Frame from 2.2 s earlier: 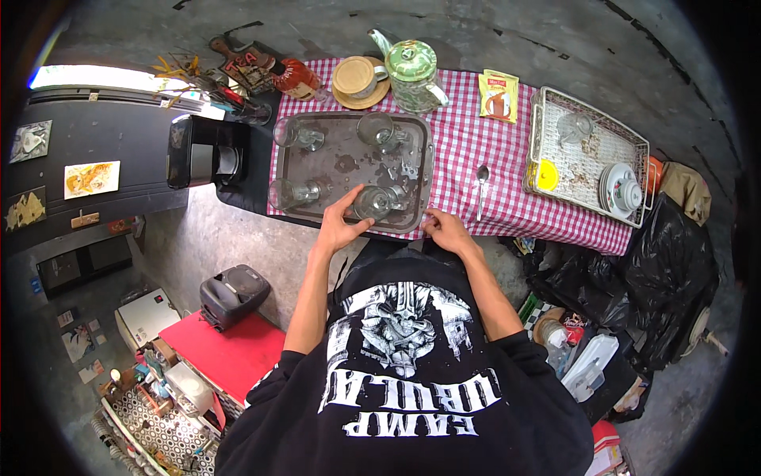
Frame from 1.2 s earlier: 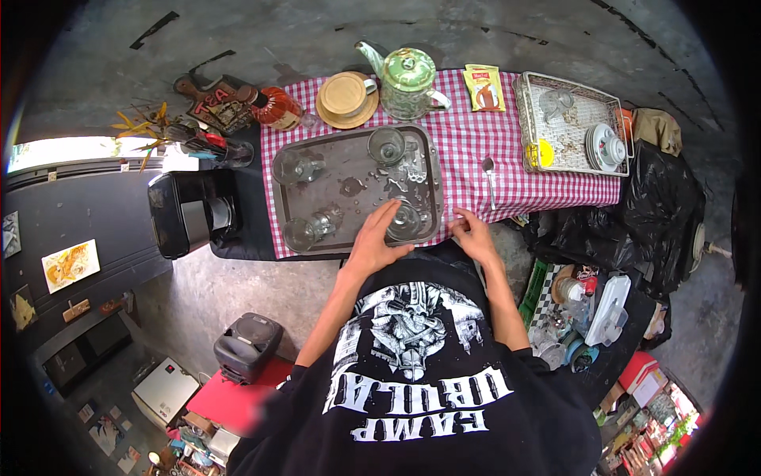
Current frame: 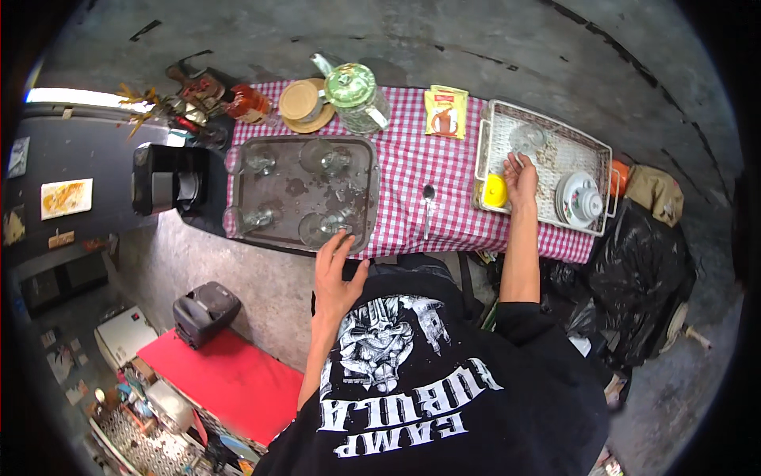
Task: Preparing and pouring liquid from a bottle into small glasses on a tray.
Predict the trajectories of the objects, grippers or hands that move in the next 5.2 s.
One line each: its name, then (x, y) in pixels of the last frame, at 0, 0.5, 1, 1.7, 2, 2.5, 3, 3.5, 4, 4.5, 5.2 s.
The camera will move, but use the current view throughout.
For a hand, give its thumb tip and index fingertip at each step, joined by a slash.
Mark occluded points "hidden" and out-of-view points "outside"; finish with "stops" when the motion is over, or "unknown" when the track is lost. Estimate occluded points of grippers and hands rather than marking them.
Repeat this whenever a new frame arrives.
clear glass mug: (528, 140) (529, 143) (497, 169) (230, 239) (234, 248) (243, 245) (256, 252) (260, 209) (287, 185) (302, 177) (292, 184)
left hand: (362, 261)/(351, 237) (377, 258)/(367, 232) (328, 242)/(335, 225) (232, 229)/(267, 219) (247, 248)/(267, 204) (257, 256)/(266, 199) (270, 268)/(277, 206) (260, 229)/(252, 190) (261, 230)/(249, 204) (273, 230)/(265, 203) (269, 230)/(261, 207)
right hand: (521, 154)/(517, 151) (531, 152)/(520, 151) (512, 198)/(498, 195) (266, 262)/(272, 249) (271, 260)/(282, 248) (272, 272)/(275, 213) (276, 281)/(280, 222) (279, 231)/(284, 179) (296, 202)/(303, 167) (311, 194)/(313, 164) (304, 218)/(304, 174)

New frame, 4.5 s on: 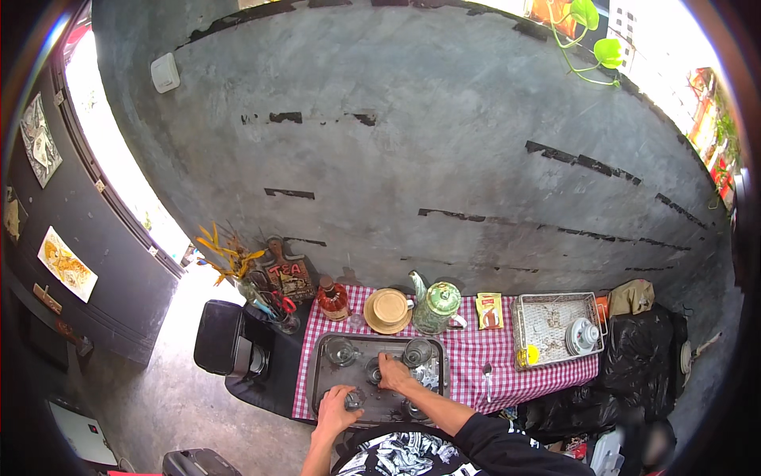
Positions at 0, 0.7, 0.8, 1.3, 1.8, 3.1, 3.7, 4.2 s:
left hand: (362, 412)/(354, 389) (364, 411)/(356, 391) (364, 408)/(358, 389) (387, 395)/(381, 369) (381, 387)/(379, 357) (389, 386)/(384, 357) (348, 364)/(339, 332) (347, 363)/(337, 333)
right hand: (381, 384)/(383, 360) (384, 403)/(386, 367) (397, 409)/(401, 373) (414, 425)/(424, 386) (416, 423)/(418, 388) (418, 424)/(417, 387) (412, 364)/(429, 335) (412, 364)/(430, 335)

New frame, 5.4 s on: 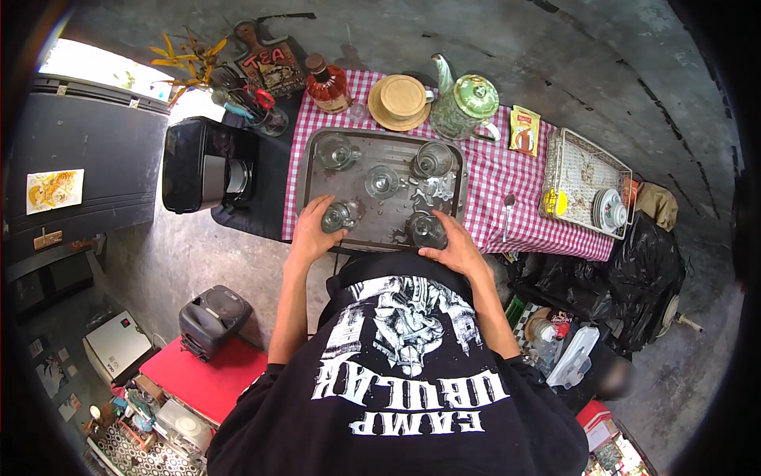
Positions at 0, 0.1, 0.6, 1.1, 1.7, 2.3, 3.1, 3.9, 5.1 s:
small clear shot glass: (357, 112) (357, 112) (357, 112) (357, 112) (357, 112) (357, 112) (357, 112) (369, 112) (380, 111)
left hand: (343, 232)/(333, 196) (343, 231)/(333, 197) (343, 232)/(335, 196) (343, 242)/(326, 196) (342, 290)/(320, 258) (307, 242)/(296, 214) (275, 245)/(269, 227) (271, 258)/(260, 243) (278, 241)/(268, 224)
right hand: (421, 252)/(436, 209) (421, 252)/(436, 210) (421, 250)/(439, 207) (423, 248)/(448, 207) (429, 267)/(461, 237) (435, 270)/(470, 262) (372, 136)/(383, 115) (366, 116)/(373, 99) (372, 116)/(374, 97)

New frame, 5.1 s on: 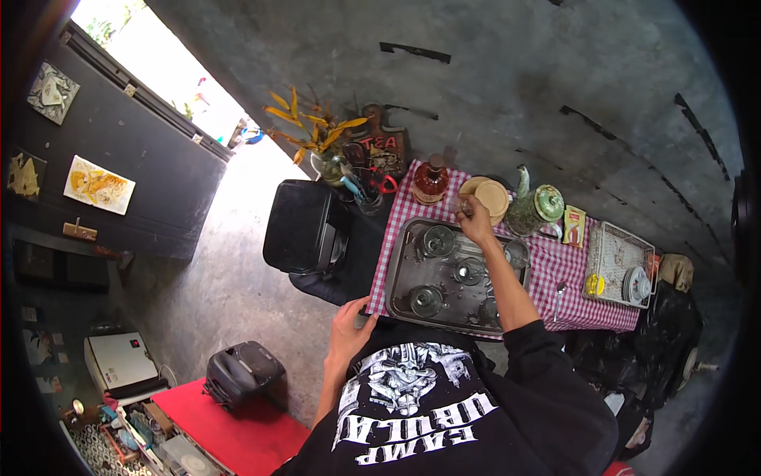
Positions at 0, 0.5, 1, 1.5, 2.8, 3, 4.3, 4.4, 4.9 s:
small clear shot glass: (466, 208) (447, 278) (402, 307) (385, 317) (512, 352) (520, 356) (511, 341) (507, 341) (491, 345)
metal spoon: (559, 299) (559, 299) (559, 299) (559, 299) (559, 299) (560, 295) (505, 294) (504, 296) (499, 300)
left hand: (375, 315)/(368, 299) (389, 313)/(385, 293) (399, 324)/(392, 293) (396, 329)/(391, 303) (509, 357)/(502, 335) (518, 362)/(511, 342) (510, 346)/(499, 326) (506, 346)/(495, 327) (491, 350)/(480, 330)
right hand: (457, 212)/(460, 195) (445, 280)/(452, 264) (418, 301)/(409, 292) (409, 310)/(391, 310) (541, 314)/(537, 313) (542, 309)/(536, 311) (504, 307)/(499, 309) (503, 308)/(498, 310) (504, 316)/(503, 322)

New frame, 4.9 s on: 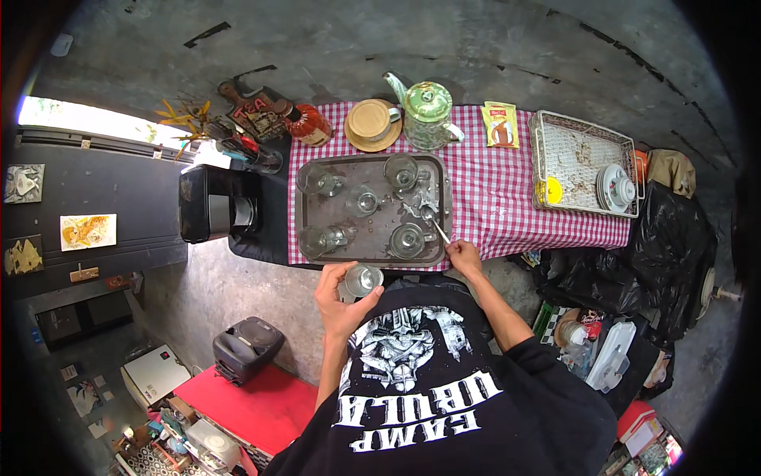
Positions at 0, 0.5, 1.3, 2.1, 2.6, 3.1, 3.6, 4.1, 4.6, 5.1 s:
small clear shot glass: (361, 281) (353, 280) (284, 261) (289, 210) (290, 216) (269, 208) stops
left hand: (378, 287)/(356, 265) (371, 285)/(348, 264) (305, 263)/(285, 250) (303, 215)/(289, 204) (305, 221)/(289, 206) (303, 152)/(285, 135) (317, 127)/(308, 113) stops
right hand: (447, 244)/(451, 250) (455, 236)/(461, 241) (333, 134)/(340, 122) (299, 117)/(303, 103) (299, 115)/(303, 110) (301, 116)/(303, 107) (297, 119)/(302, 104) (293, 110)/(303, 104) stops

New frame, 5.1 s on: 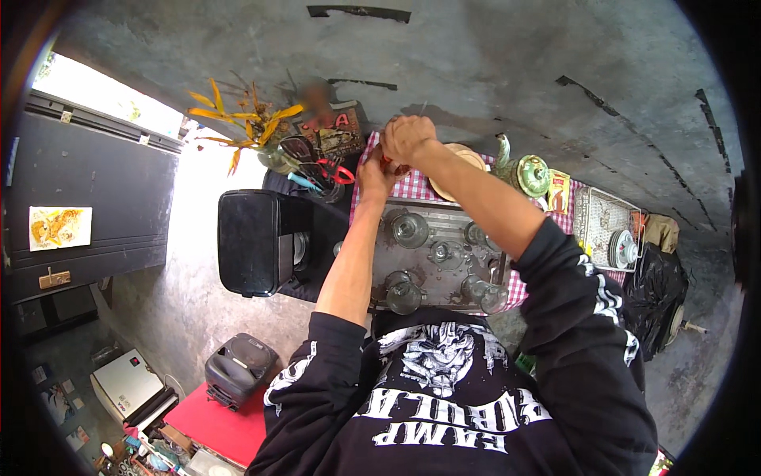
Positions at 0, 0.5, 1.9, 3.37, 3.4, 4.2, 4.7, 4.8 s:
brown-topped cork stopper: hidden hidden hidden (417, 140) (417, 141) (470, 175) stops
right hand: (384, 143)/(391, 134) (394, 157)/(393, 141) (382, 149)/(396, 139) (409, 151)/(409, 133) (410, 151)/(413, 135) (459, 185)/(469, 179) stops

